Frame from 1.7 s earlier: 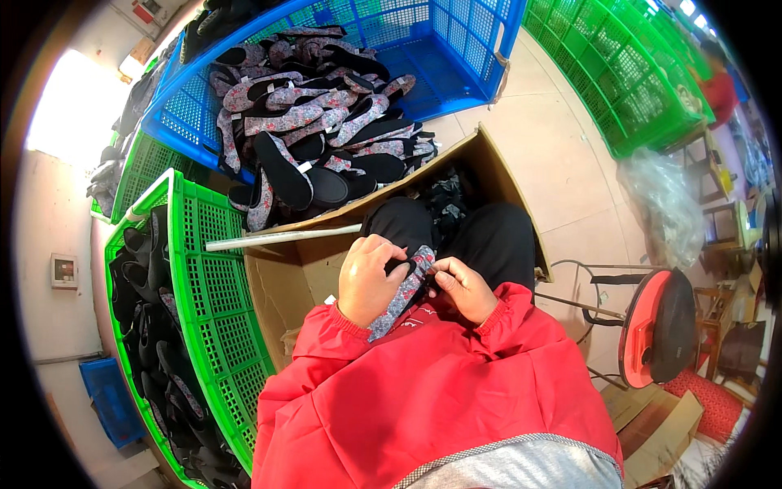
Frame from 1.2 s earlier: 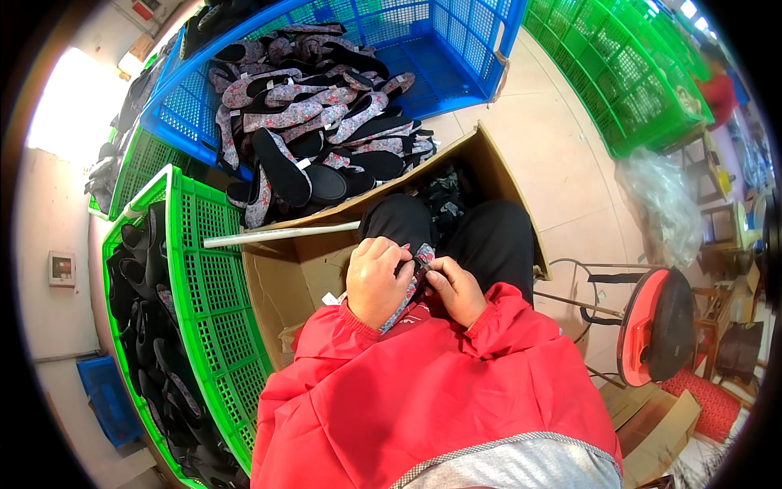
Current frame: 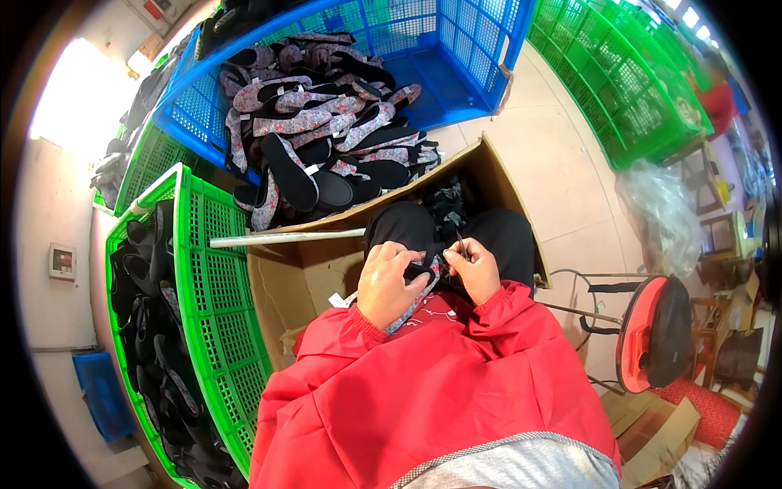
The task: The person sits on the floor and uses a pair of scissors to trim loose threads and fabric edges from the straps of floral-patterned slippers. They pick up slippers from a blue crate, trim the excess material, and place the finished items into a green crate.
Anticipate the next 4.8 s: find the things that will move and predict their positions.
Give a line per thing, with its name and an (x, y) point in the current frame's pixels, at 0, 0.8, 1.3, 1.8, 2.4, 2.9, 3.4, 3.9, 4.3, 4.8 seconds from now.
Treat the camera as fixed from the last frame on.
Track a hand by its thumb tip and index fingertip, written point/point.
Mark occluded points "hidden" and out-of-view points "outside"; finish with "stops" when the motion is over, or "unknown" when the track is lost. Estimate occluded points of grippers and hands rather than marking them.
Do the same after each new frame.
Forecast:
small thread-snip scissors: (462, 246) (474, 237) (452, 259) (445, 249) (447, 247) (449, 248) (455, 254) (453, 263) (452, 270) (453, 277)
left hand: (422, 276)/(418, 259) (429, 245)/(427, 257) (433, 242)/(434, 248) (440, 239)/(436, 245) (441, 236)/(439, 242) (443, 236)/(440, 242) (431, 229)/(434, 223) (423, 272)/(418, 257) (428, 271)/(423, 267) (425, 268)/(419, 265)
right hand: (447, 253)/(449, 255) (478, 233)/(472, 233) (453, 259)/(454, 265) (446, 255)/(453, 261) (447, 253)/(451, 259) (450, 253)/(453, 259) (463, 256)/(462, 263) (458, 264)/(454, 270) (459, 273)/(456, 275) (456, 283)/(455, 280)

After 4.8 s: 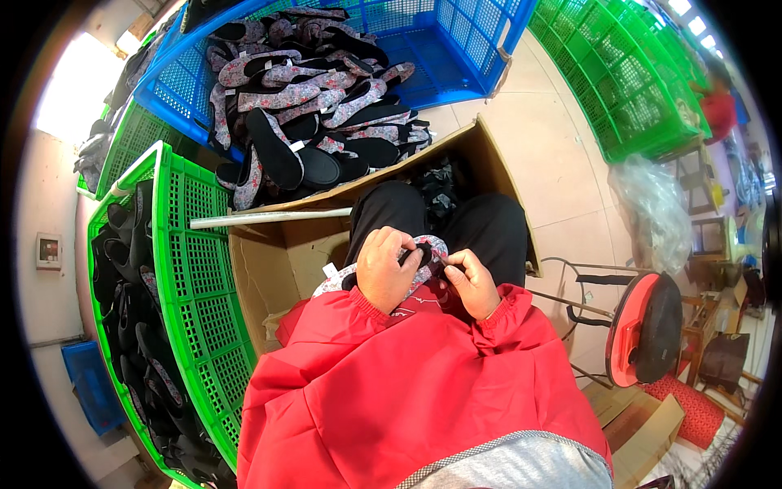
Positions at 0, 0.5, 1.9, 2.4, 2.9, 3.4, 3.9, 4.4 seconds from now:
floral and black slipper: (415, 271) (415, 271) (415, 271) (379, 283) (412, 273) (419, 268) (381, 282) (407, 270)
small thread-snip scissors: (444, 262) (442, 261) (443, 243) (449, 243) (450, 245) (447, 245) (446, 250) (451, 230)
left hand: (415, 252)/(409, 249) (415, 252)/(409, 248) (412, 253)/(410, 251) (355, 246)/(348, 233) (411, 258)/(409, 248) (416, 251)/(416, 252) (360, 214)/(361, 200) (409, 233)/(406, 224)
right hand: (447, 268)/(445, 265) (449, 267)/(445, 266) (449, 249)/(444, 247) (442, 255)/(444, 240) (442, 256)/(443, 245) (441, 256)/(441, 244) (440, 257)/(443, 246) (431, 241)/(447, 216)

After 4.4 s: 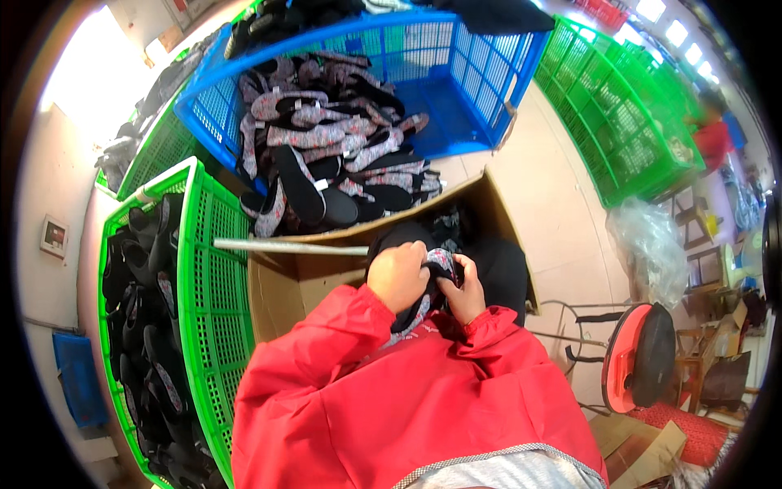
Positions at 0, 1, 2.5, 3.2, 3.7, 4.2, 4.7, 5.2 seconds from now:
floral and black slipper: (418, 303) (417, 294) (429, 295) (416, 311) (412, 307) (406, 302) (401, 301) (398, 299)
small thread-snip scissors: (458, 269) hidden (432, 244) (452, 277) stops
left hand: (422, 269)/(420, 261) (409, 272)/(421, 242) (420, 291)/(426, 266) (419, 256)/(414, 268) (417, 274)/(408, 257) (409, 247)/(402, 240) (392, 243)/(391, 245) (377, 244)/(374, 239)
right hand: (440, 279)/(455, 257) (438, 260)/(439, 247) (413, 271)/(406, 260) (429, 287)/(435, 272) (431, 289)/(442, 286) stops

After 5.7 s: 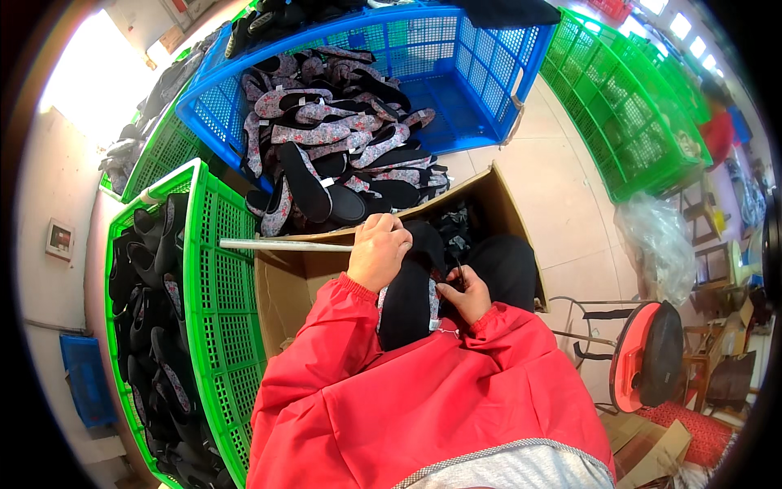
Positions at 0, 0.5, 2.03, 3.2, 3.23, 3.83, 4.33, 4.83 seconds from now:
small thread-snip scissors: (461, 274) (438, 246) (417, 245) (463, 277) (463, 277) (455, 281) (460, 281) (460, 276)
left hand: (407, 243)/(409, 240) (407, 240)/(405, 239) (406, 240)/(403, 240) (439, 209)/(441, 206) (434, 208)/(437, 206) (428, 255)/(429, 252) (361, 236)/(364, 226) (396, 271)/(396, 264)
right hand: (440, 286)/(450, 279) (433, 257)/(433, 234) (425, 249)/(424, 246) (449, 287)/(454, 282) (449, 287)/(453, 282) (443, 292)/(447, 287) (447, 291)/(450, 285) (444, 288)/(449, 278)

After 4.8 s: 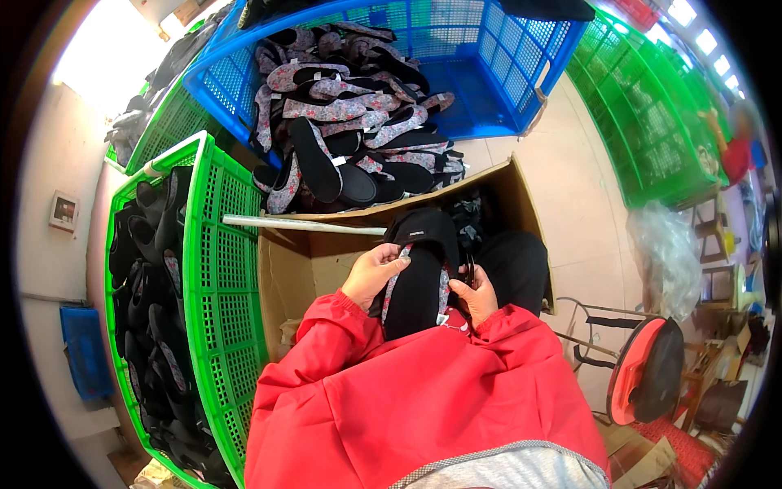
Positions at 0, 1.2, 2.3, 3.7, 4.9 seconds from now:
floral and black slipper: (415, 279) (422, 276) (381, 255) (340, 239) (446, 222)
small thread-snip scissors: (470, 270) (466, 274) (458, 274) (468, 265) (527, 250)
left hand: (405, 260)/(406, 252) (409, 275)/(397, 274) (363, 246)/(363, 249) (322, 234)/(334, 227) (459, 249)/(453, 242)
right hand: (453, 281)/(459, 271) (444, 287)/(451, 270) (439, 288)/(442, 267) (454, 274)/(454, 269) (507, 255)/(506, 230)

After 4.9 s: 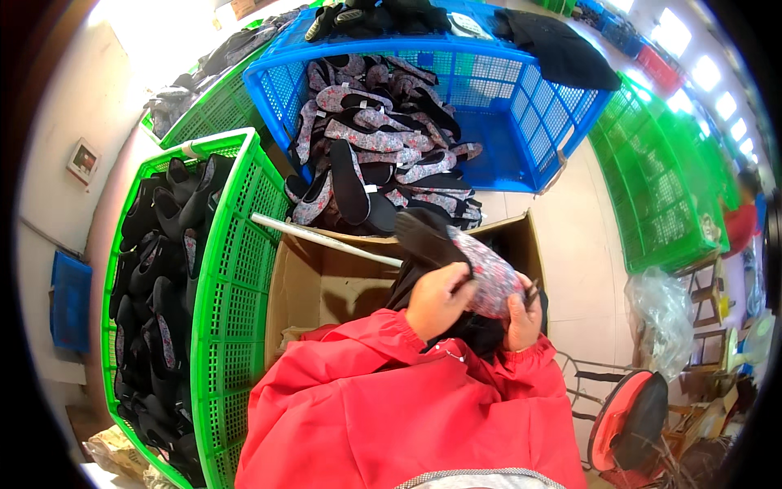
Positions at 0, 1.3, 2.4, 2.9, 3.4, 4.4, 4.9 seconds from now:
floral and black slipper: (464, 259) (434, 307) (433, 286) (429, 283) (420, 272) (425, 280) (434, 286)
small thread-snip scissors: (532, 293) hidden (453, 250) (455, 253) (449, 252) (452, 281) (468, 282)
left hand: (473, 284)/(468, 277) (426, 284)/(430, 290) (430, 300)/(423, 301) (432, 303)/(420, 294) (411, 286)/(411, 277) (402, 284)/(407, 274) (406, 283)/(416, 273)
right hand: (514, 295)/(516, 274) (438, 309)/(441, 296) (433, 264)/(434, 268) (434, 260)/(438, 263) (441, 249)/(433, 269) (438, 292)/(437, 272) (459, 288)/(470, 280)

